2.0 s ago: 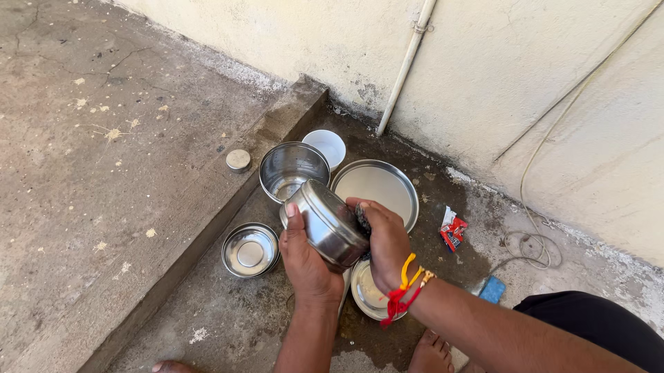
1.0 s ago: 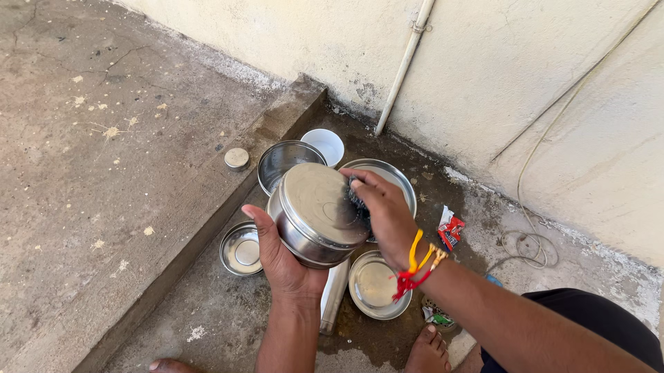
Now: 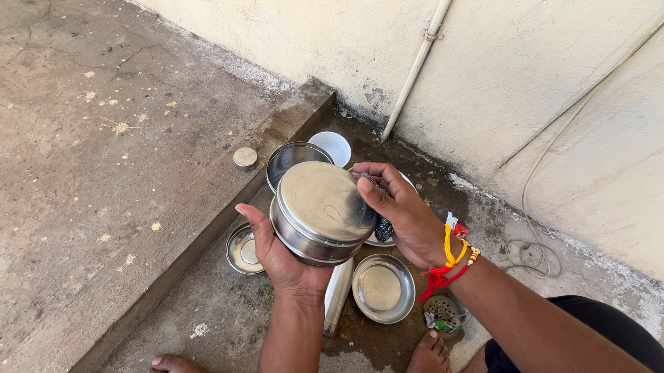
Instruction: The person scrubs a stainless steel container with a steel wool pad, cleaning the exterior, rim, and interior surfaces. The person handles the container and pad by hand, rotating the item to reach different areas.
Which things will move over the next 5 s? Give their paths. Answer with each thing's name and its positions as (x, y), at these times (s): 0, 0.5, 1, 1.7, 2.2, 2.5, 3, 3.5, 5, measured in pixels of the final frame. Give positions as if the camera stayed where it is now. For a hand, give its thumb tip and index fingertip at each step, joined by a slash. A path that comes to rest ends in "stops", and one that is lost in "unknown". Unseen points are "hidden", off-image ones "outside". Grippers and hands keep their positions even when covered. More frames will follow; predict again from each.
round ribbed stainless steel container: (322, 212) (316, 211) (308, 212) (338, 211) (375, 226) (332, 200) (380, 219) (326, 202) (427, 136)
steel wool scrubbing pad: (382, 220) (400, 209) (443, 173) (376, 209) (392, 197) (399, 197) (410, 196) (366, 248) (483, 131)
left hand: (236, 209)/(301, 177) (230, 208)/(297, 175) (221, 211)/(284, 177) (276, 205)/(324, 187) (391, 217)/(379, 256) (333, 193)/(359, 194) (389, 220)/(393, 228) (308, 198)/(329, 191) (336, 282)/(340, 261)
right hand: (366, 183)/(353, 174) (378, 176)/(369, 167) (434, 131)/(423, 132) (349, 235)/(348, 161) (383, 176)/(363, 172) (360, 202)/(353, 165) (398, 160)/(371, 163) (377, 204)/(354, 212) (465, 132)/(464, 130)

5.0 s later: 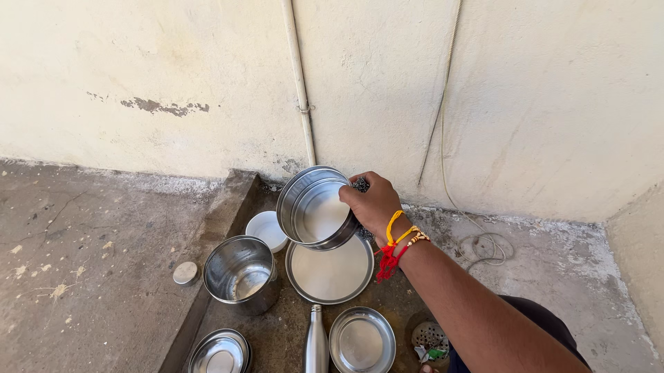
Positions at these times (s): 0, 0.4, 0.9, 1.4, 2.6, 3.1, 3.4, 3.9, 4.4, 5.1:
round ribbed stainless steel container: (317, 207) (321, 213) (303, 244) (285, 284) (282, 298) (262, 302) (294, 317) (308, 308) (276, 307) (302, 311)
steel wool scrubbing pad: (360, 185) (362, 188) (337, 211) (325, 228) (277, 278) (272, 298) (287, 293) (310, 287) (308, 286) (304, 285)
left hand: (301, 370)/(300, 345) (300, 358)/(294, 333) (324, 285)/(305, 269) (228, 298)/(255, 280) (226, 311)/(257, 284) (206, 323)/(233, 288) (257, 307)/(286, 287) (281, 292)/(302, 331) (180, 342)/(237, 296) (262, 291)/(283, 322)
right hand: (344, 194)/(349, 189) (342, 199)/(346, 193) (320, 226)/(327, 209) (295, 220)/(304, 204) (271, 278)/(260, 236) (265, 294)/(253, 249) (251, 314)/(231, 266) (292, 264)/(284, 263) (298, 244)/(280, 268) (282, 254)/(301, 274)

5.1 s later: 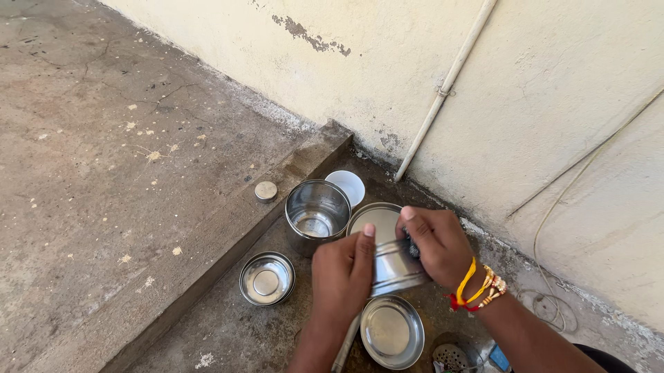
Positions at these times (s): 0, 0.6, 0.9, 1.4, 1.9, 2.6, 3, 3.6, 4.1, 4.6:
round ribbed stainless steel container: (394, 266) (348, 246) (362, 250) (372, 285) (364, 255) (386, 258) (381, 278) (386, 269) (356, 251) (381, 266)
steel wool scrubbing pad: (411, 245) (404, 258) (405, 219) (372, 242) (405, 222) (416, 220) (385, 249) (404, 233) (406, 228) (411, 228)
left hand: (367, 230)/(366, 268) (289, 250)/(320, 225) (310, 235)/(337, 232) (333, 218)/(341, 262) (292, 225)/(327, 225) (328, 219)/(343, 259) (345, 236)/(369, 264) (342, 223)/(345, 260) (295, 228)/(330, 215) (311, 212)/(323, 245)
right hand: (409, 207)/(405, 234) (403, 207)/(381, 214) (409, 192)/(391, 211) (368, 222)/(384, 234) (405, 206)/(392, 216) (416, 196)/(422, 225) (379, 226)/(393, 242) (400, 211)/(410, 232) (403, 209)/(389, 218) (407, 206)/(398, 226)

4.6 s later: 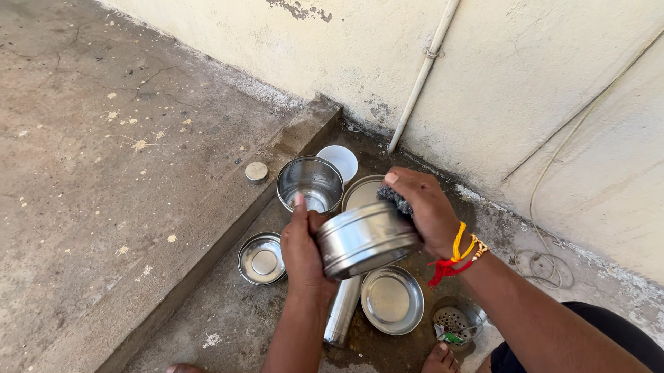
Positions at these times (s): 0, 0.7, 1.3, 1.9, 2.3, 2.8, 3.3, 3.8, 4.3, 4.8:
round ribbed stainless steel container: (367, 240) (366, 244) (355, 240) (353, 258) (336, 230) (367, 257) (356, 249) (356, 239) (358, 234) (360, 251)
steel wool scrubbing pad: (395, 199) (391, 204) (374, 209) (350, 219) (381, 193) (362, 221) (359, 228) (382, 199) (397, 193) (364, 223)
left hand: (291, 193)/(307, 225) (286, 191)/(313, 231) (290, 201)/(312, 233) (312, 202)/(326, 240) (259, 219)/(306, 210) (328, 207)/(344, 249) (313, 208)/(333, 248) (286, 203)/(325, 223) (260, 213)/(308, 228) (293, 205)/(326, 251)
right hand: (389, 178)/(382, 198) (385, 183)/(384, 203) (370, 185)/(379, 202) (344, 205)/(358, 218) (375, 171)/(362, 192) (350, 211)/(362, 219) (349, 211)/(368, 222) (374, 174)/(379, 204) (390, 166)/(390, 196) (356, 201)/(379, 223)

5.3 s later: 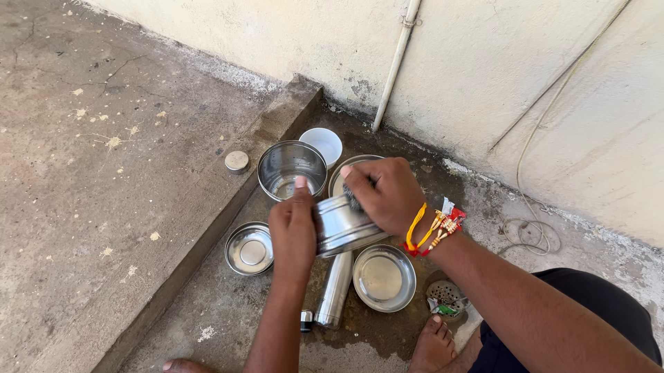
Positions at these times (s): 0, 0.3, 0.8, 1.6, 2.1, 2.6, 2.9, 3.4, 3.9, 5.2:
round ribbed stainless steel container: (345, 225) (346, 222) (342, 238) (342, 221) (356, 221) (341, 208) (355, 231) (355, 220) (340, 221) (350, 234)
steel wool scrubbing pad: (356, 197) (375, 186) (340, 209) (352, 182) (369, 182) (379, 162) (359, 203) (364, 182) (354, 187) (361, 200)
left hand: (295, 178)/(313, 208) (272, 177)/(301, 207) (311, 187)/(319, 230) (288, 174)/(298, 216) (296, 177)/(310, 206) (262, 184)/(292, 183) (320, 181)/(326, 225) (295, 173)/(315, 214) (276, 173)/(296, 205) (309, 180)/(314, 226)
right hand: (343, 171)/(363, 197) (361, 158)/(369, 192) (326, 196)/(350, 209) (347, 156)/(362, 180) (361, 158)/(372, 190) (387, 137)/(381, 149) (346, 179)/(363, 196) (354, 154)/(370, 181) (341, 161)/(364, 185) (339, 186)/(366, 201)

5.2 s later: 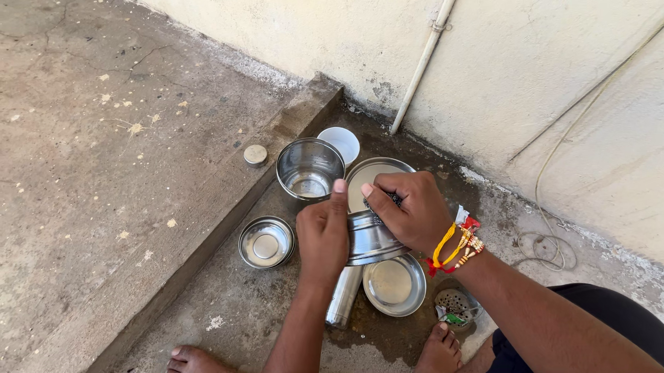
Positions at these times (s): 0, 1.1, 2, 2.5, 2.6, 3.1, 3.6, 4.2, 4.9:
round ribbed stainless steel container: (371, 237) (352, 232) (359, 214) (357, 232) (353, 230) (358, 213) (345, 214) (356, 212) (372, 244)
steel wool scrubbing pad: (386, 204) (371, 195) (391, 173) (388, 195) (392, 194) (397, 169) (386, 225) (404, 173) (380, 215)
left hand: (334, 180)/(335, 227) (300, 185)/(314, 227) (290, 184)/(304, 193) (310, 181)/(319, 229) (289, 178)/(304, 221) (285, 183)/(298, 192) (352, 189)/(355, 229) (278, 193)/(320, 175) (357, 190)/(355, 229)
right hand: (365, 188)/(390, 205) (356, 189)/(353, 191) (392, 147)/(396, 179) (371, 180)/(380, 193) (380, 174)/(380, 187) (399, 154)/(388, 168) (362, 213)/(378, 219) (411, 151)/(400, 162) (363, 196)/(379, 210)

